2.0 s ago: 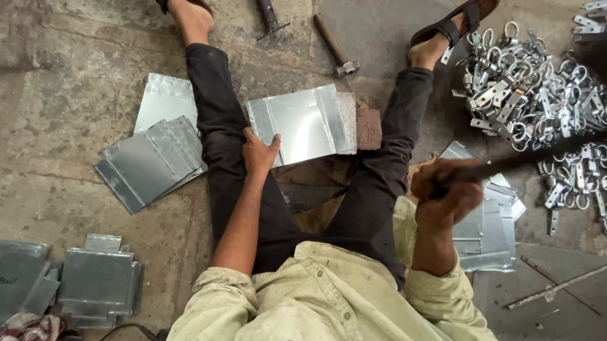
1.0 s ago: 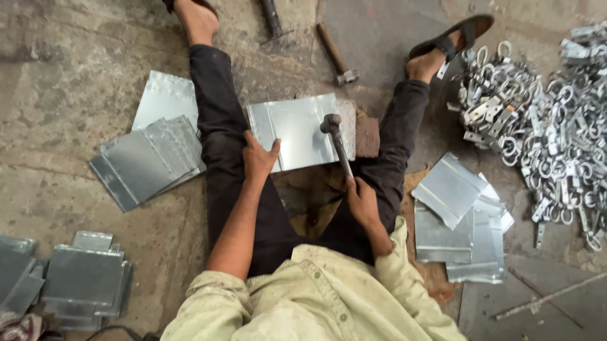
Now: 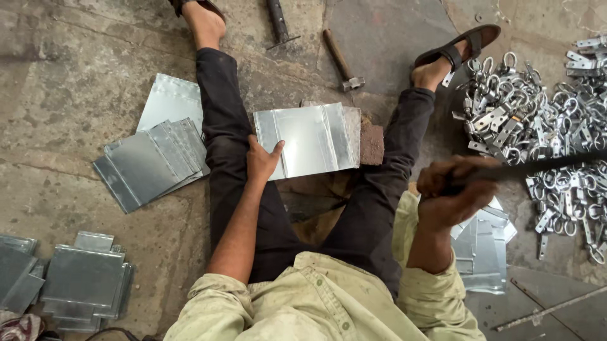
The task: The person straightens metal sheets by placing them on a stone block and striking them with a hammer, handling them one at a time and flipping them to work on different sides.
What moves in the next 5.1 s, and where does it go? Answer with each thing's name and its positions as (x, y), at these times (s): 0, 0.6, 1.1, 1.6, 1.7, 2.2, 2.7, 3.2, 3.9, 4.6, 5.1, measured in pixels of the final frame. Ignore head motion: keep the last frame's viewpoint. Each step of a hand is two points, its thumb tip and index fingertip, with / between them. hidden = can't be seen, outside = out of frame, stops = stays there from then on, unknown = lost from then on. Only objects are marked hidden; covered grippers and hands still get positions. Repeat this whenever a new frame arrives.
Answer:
shiny creased metal sheet: (304, 141) (305, 143) (306, 145) (305, 147) (305, 147) (309, 147) (308, 147) (306, 149) (306, 146) (334, 127) (317, 128)
ball-peen hammer with metal handle: (541, 166) (492, 110) (372, 136) (353, 149) (345, 146) (425, 155) (522, 139) (387, 115) (392, 130) (401, 170) (380, 172)
left hand: (283, 142)/(258, 138) (284, 147)/(261, 142) (284, 145)/(261, 138) (285, 148)/(262, 144) (285, 146)/(262, 140) (287, 147)/(265, 145) (288, 145)/(262, 138) (287, 149)/(263, 141) (285, 147)/(263, 136) (307, 166)/(297, 168) (311, 124)/(285, 113)
right hand: (495, 192)/(455, 176) (446, 175)/(424, 171) (372, 164)/(366, 174) (358, 162)/(355, 165) (355, 168)/(351, 176) (400, 165)/(392, 151) (470, 162)/(442, 145) (386, 155)/(376, 166) (387, 164)/(375, 175) (401, 190)/(388, 198) (370, 190)/(366, 197)

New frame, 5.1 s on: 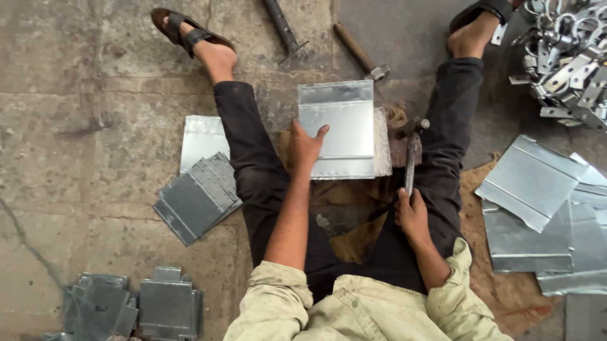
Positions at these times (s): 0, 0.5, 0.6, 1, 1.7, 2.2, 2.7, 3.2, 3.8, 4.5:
shiny creased metal sheet: (336, 130) (342, 112) (341, 111) (339, 123) (337, 112) (337, 106) (337, 105) (337, 103) (334, 99) (338, 94)
ball-peen hammer with metal handle: (411, 166) (411, 163) (410, 162) (400, 174) (422, 163) (401, 159) (372, 163) (390, 161) (373, 162) (356, 161)
left hand: (328, 128)/(300, 121) (333, 111)/(300, 112) (332, 112)/(300, 114) (329, 117)/(293, 119) (329, 111)/(299, 114) (328, 107)/(296, 110) (328, 103)/(298, 107) (327, 106)/(297, 111) (322, 104)/(297, 111) (318, 98)/(304, 103)
right hand: (401, 188)/(399, 196) (400, 187)/(401, 187) (396, 188)/(399, 188) (392, 196)/(393, 194) (418, 189)/(410, 191) (397, 183)/(406, 159) (379, 179)/(383, 158) (385, 182)/(393, 164) (369, 184)/(376, 165) (365, 174)/(370, 158)

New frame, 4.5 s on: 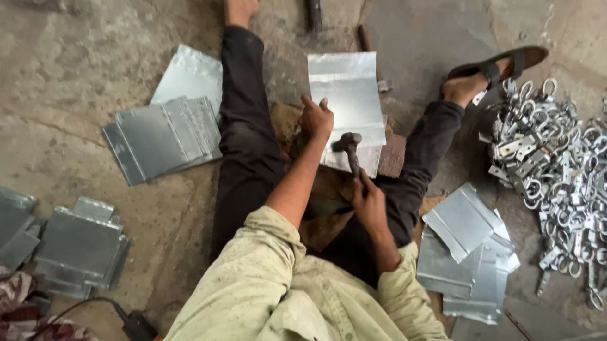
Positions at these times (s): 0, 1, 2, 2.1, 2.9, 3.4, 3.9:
shiny creased metal sheet: (346, 100) (338, 95) (323, 122) (331, 139) (319, 122) (321, 126) (324, 123)
ball-peen hammer with metal handle: (355, 165) (348, 164) (389, 196) (386, 200) (380, 190) (357, 193) (580, 326)
left hand: (326, 97)/(311, 97) (313, 96)/(301, 91) (310, 147)/(291, 143) (321, 182)/(311, 188) (292, 125)/(279, 116) (299, 133)/(281, 116) (299, 130)/(284, 114)
right hand: (360, 179)/(367, 167) (352, 179)/(358, 167) (388, 194)/(383, 191) (383, 196)/(380, 193) (364, 215)/(365, 216) (357, 213)/(356, 228) (542, 317)/(501, 264)

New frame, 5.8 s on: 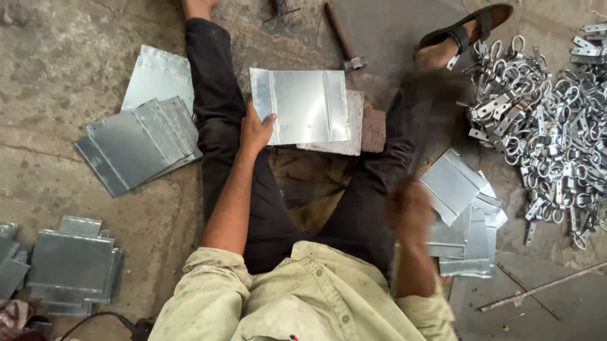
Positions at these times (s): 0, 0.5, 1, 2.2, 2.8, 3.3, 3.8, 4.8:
shiny creased metal sheet: (301, 106) (301, 104) (300, 104) (299, 114) stops
ball-peen hammer with metal handle: (424, 142) (348, 153) (453, 199) (530, 221) (533, 177) (383, 122) (345, 143) (538, 170)
left hand: (275, 114)/(258, 100) (273, 113)/(256, 96) (272, 113)/(254, 99) (272, 122)/(257, 113) (270, 122)/(254, 113) stops
right hand: (411, 189)/(410, 188) (362, 176)/(358, 184) (426, 203)/(412, 182) (468, 222)/(445, 192) (481, 198)/(453, 182) (385, 168)/(377, 179) (352, 168)/(349, 177) (465, 184)/(443, 164)

